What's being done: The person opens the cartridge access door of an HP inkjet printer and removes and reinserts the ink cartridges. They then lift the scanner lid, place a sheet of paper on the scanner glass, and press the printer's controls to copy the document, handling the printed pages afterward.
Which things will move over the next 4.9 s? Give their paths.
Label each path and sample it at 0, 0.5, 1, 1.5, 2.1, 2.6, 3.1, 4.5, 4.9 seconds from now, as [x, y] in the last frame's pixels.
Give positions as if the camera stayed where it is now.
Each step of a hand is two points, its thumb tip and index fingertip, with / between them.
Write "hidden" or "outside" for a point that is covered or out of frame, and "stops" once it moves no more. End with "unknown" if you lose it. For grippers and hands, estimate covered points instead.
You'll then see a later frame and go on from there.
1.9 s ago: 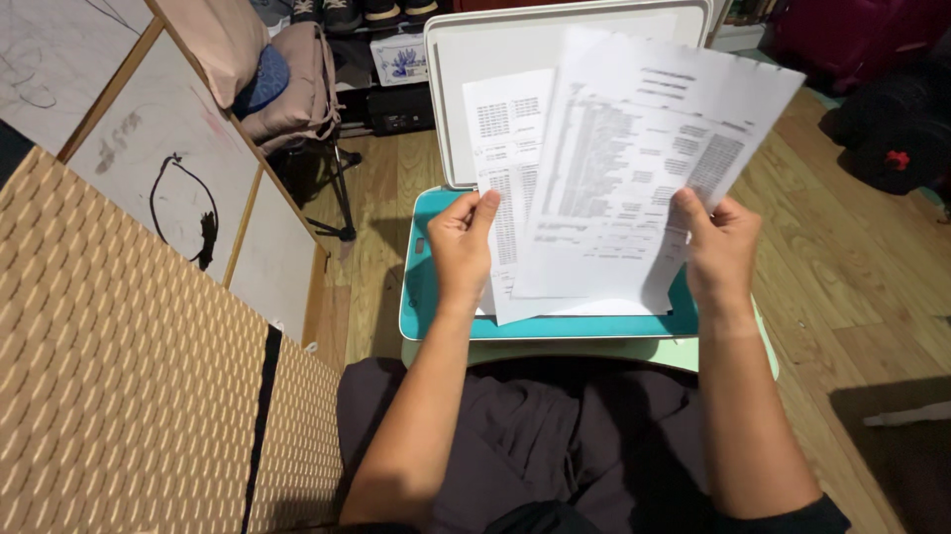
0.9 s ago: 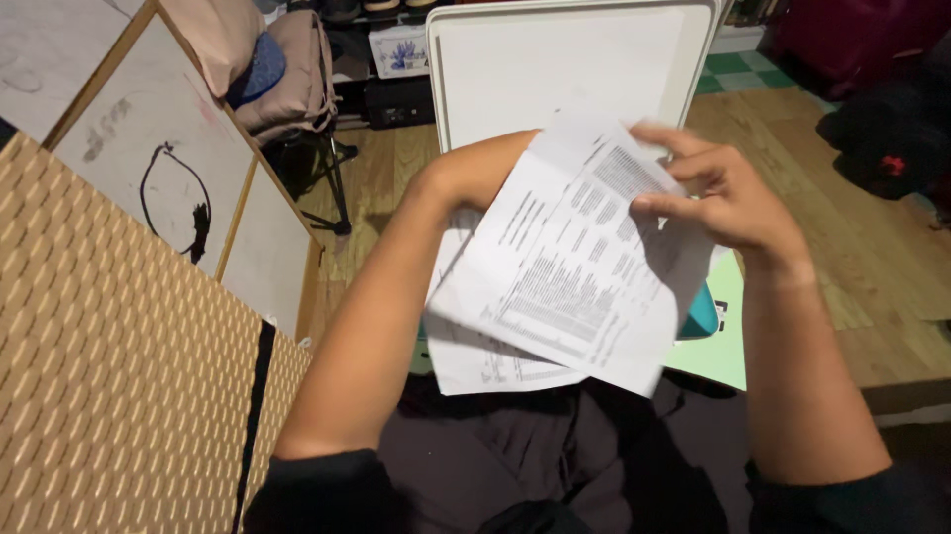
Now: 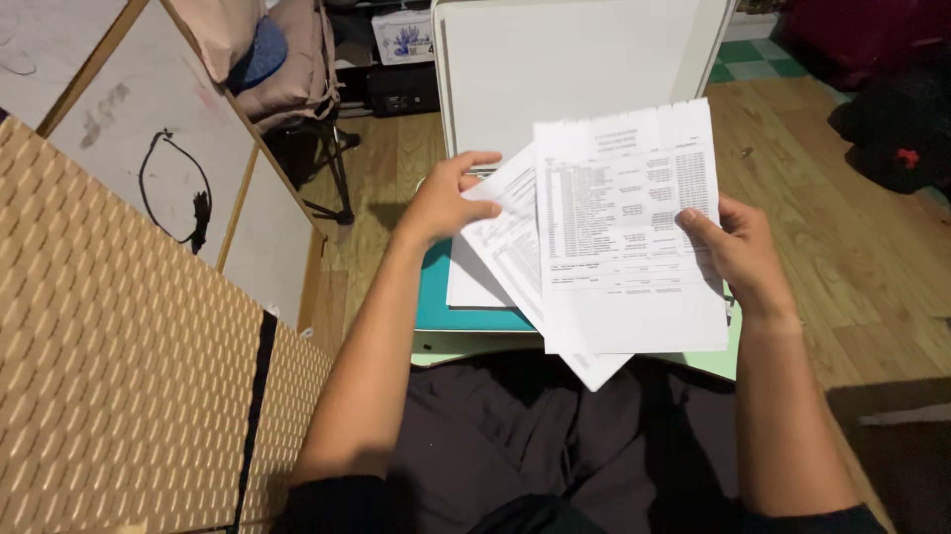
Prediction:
stack of printed pages: [609, 237] [606, 239] [601, 244] [605, 232] [562, 250] [587, 135] [586, 169] [800, 230] [783, 175]
stack of blank white paper: [473, 285] [473, 285] [473, 285] [473, 285] [473, 285] [473, 285] [473, 285] [473, 285] [584, 247]
left hand: [493, 216]/[499, 165] [512, 219]/[467, 181] [518, 234]/[498, 202] [490, 226]/[479, 202] [515, 220]/[446, 159] [517, 140]/[478, 78] [520, 181]/[509, 161] [507, 252]/[472, 188] [507, 250]/[475, 192]
right hand: [683, 217]/[676, 205] [665, 224]/[656, 225] [682, 222]/[672, 215] [704, 212]/[699, 212] [617, 215]/[639, 198] [636, 171]/[656, 134] [631, 195]/[652, 159] [772, 224]/[740, 235] [741, 229]/[731, 226]

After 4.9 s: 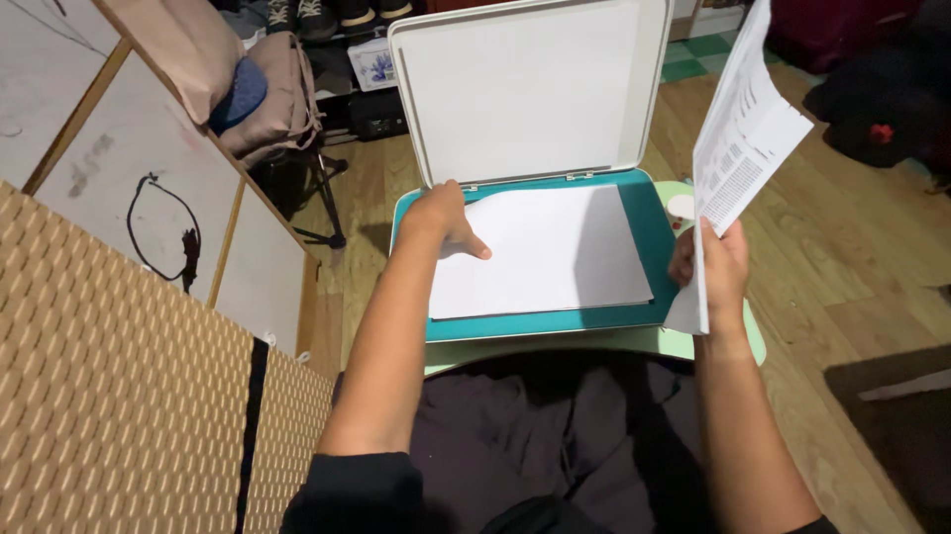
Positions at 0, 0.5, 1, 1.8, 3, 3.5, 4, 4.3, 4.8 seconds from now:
stack of printed pages: [736, 163] [708, 158] [552, 172] [525, 248] [525, 248] [525, 248] [525, 248] hidden hidden
stack of blank white paper: [541, 249] [549, 193] [275, 212] [289, 239] [481, 147] [676, 146] [799, 264] [824, 342] [771, 138]
white scanner lid: [528, 95] [528, 95] [528, 95] [528, 95] [528, 95] [528, 95] [551, 109] [547, 232] [535, 249]
left hand: [485, 259]/[450, 206] [451, 222]/[447, 193] [345, 292]/[343, 265] [363, 331]/[359, 307] [494, 194]/[486, 173] [498, 108]/[469, 72] [527, 90]/[516, 68] [524, 290]/[527, 275] [507, 327]/[516, 312]
right hand: [706, 218]/[697, 216] [707, 220]/[703, 201] [644, 257]/[621, 219] [519, 314]/[523, 286] [595, 194]/[594, 164] [682, 209]/[665, 185] [724, 256]/[695, 255] [777, 289]/[744, 283] [774, 209]/[778, 179]

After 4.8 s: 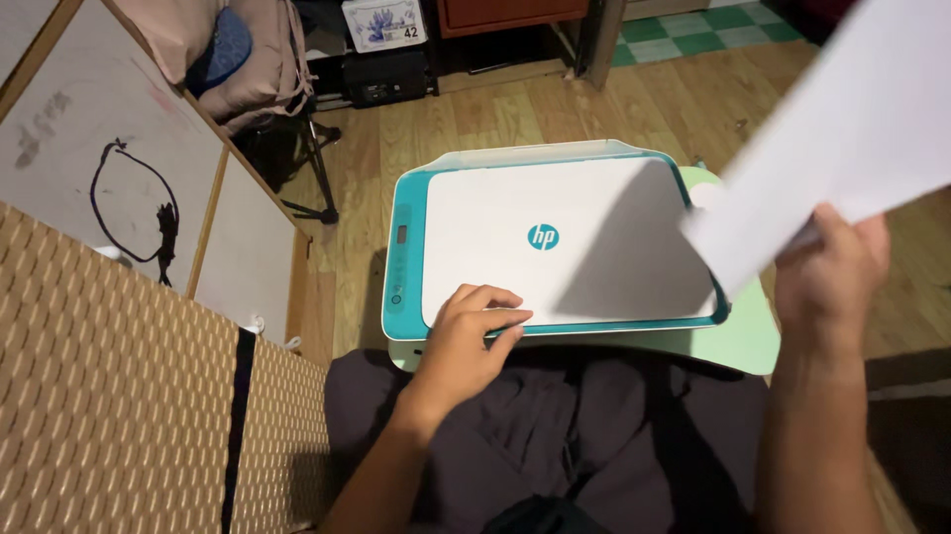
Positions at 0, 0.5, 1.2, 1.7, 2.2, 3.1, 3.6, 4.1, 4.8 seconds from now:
stack of blank white paper: [847, 133] [610, 29] [697, 30] [772, 82] [707, 61] [676, 244] [661, 324] [625, 130] [488, 211]
white and teal HP printer: [547, 243] [547, 243] [547, 243] [542, 241] [553, 237] [484, 270] [522, 244] [608, 316] [608, 316]
left hand: [519, 328]/[529, 312] [462, 53]/[465, 44] [512, 144]/[513, 129] [514, 137]/[509, 135] [452, 308]/[403, 281] [403, 218]/[338, 205] [476, 160]/[414, 150] [536, 211]/[525, 182] [446, 230]/[438, 217]
right hand: [820, 210]/[826, 176] [618, 55]/[617, 32] [673, 57]/[675, 37] [716, 99]/[715, 83] [697, 113]/[682, 119] [694, 300]/[682, 314] [687, 375]/[675, 377] [677, 217]/[676, 194] [699, 221]/[693, 205]

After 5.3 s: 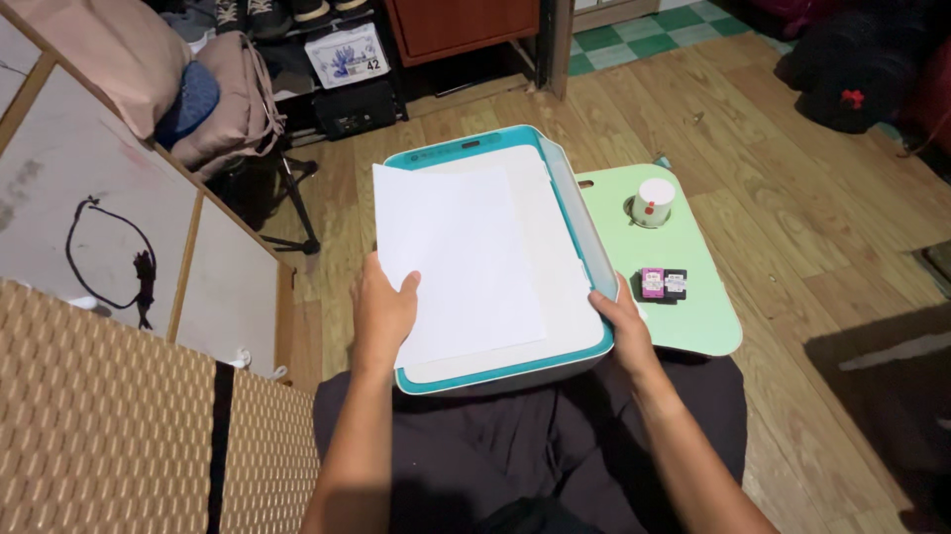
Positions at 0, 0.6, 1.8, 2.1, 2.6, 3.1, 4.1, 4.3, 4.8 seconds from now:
white and teal HP printer: [498, 261] [474, 257] stops
white printer paper input tray: hidden hidden [587, 203] [591, 196] [613, 207] [615, 207] [575, 199] [578, 200] [577, 246]
left hand: [415, 274]/[385, 250] [424, 276]/[368, 247] [519, 292]/[474, 252] stops
right hand: [595, 295]/[594, 264] [593, 273]/[584, 263] [594, 175]/[584, 154] [594, 163]/[590, 142] [644, 173]/[635, 152] [649, 173]/[639, 157] [581, 170]/[574, 150] [579, 170]/[573, 152] [574, 224]/[571, 209]

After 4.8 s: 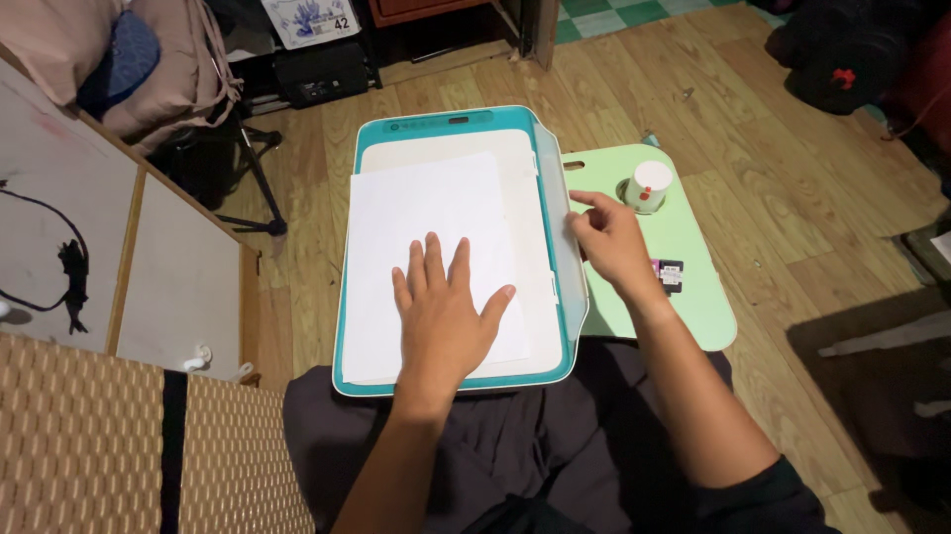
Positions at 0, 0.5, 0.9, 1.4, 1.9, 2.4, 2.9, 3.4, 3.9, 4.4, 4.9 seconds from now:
white printer paper input tray: [571, 237] [569, 237] [576, 214] [592, 189] [589, 191] [586, 188] [587, 189] [576, 207] [574, 224] [581, 189] [615, 196]
right hand: [569, 214]/[565, 196] [568, 214]/[558, 220] [571, 196]/[579, 231] [599, 153]/[596, 188] [596, 165]/[593, 196] [590, 164]/[589, 205] [590, 164]/[600, 209] [572, 194]/[588, 236] [569, 203]/[569, 243] [584, 155]/[581, 199] [647, 164]/[630, 194]

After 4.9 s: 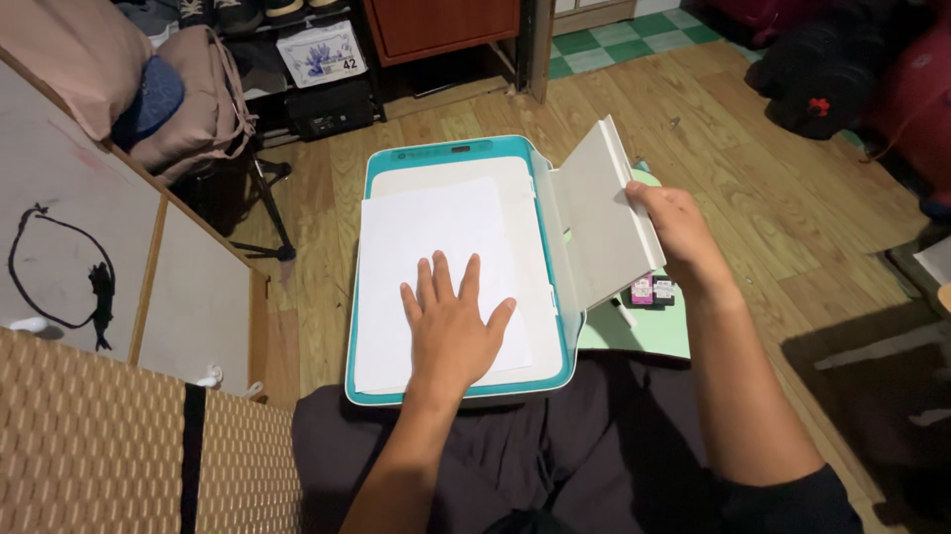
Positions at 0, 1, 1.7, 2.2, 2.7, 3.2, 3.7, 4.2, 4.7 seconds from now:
stack of blank white paper: [441, 280] [441, 280] [441, 280] [441, 280] [441, 280] [441, 280] [434, 281] [435, 248] [451, 166]
left hand: [509, 304]/[469, 258] [529, 270]/[558, 261] [515, 279]/[560, 264] [514, 281]/[556, 267] [511, 281]/[556, 263] [503, 283]/[549, 257] [393, 253]/[370, 247] [384, 240]/[377, 218] [371, 210]/[365, 197]
right hand: [635, 185]/[621, 214] [581, 367]/[580, 373] [552, 397]/[555, 404] [556, 394]/[559, 402] [531, 431]/[531, 386] [480, 398]/[500, 330] [481, 396]/[502, 330] [492, 384]/[508, 307] [531, 181]/[519, 173]

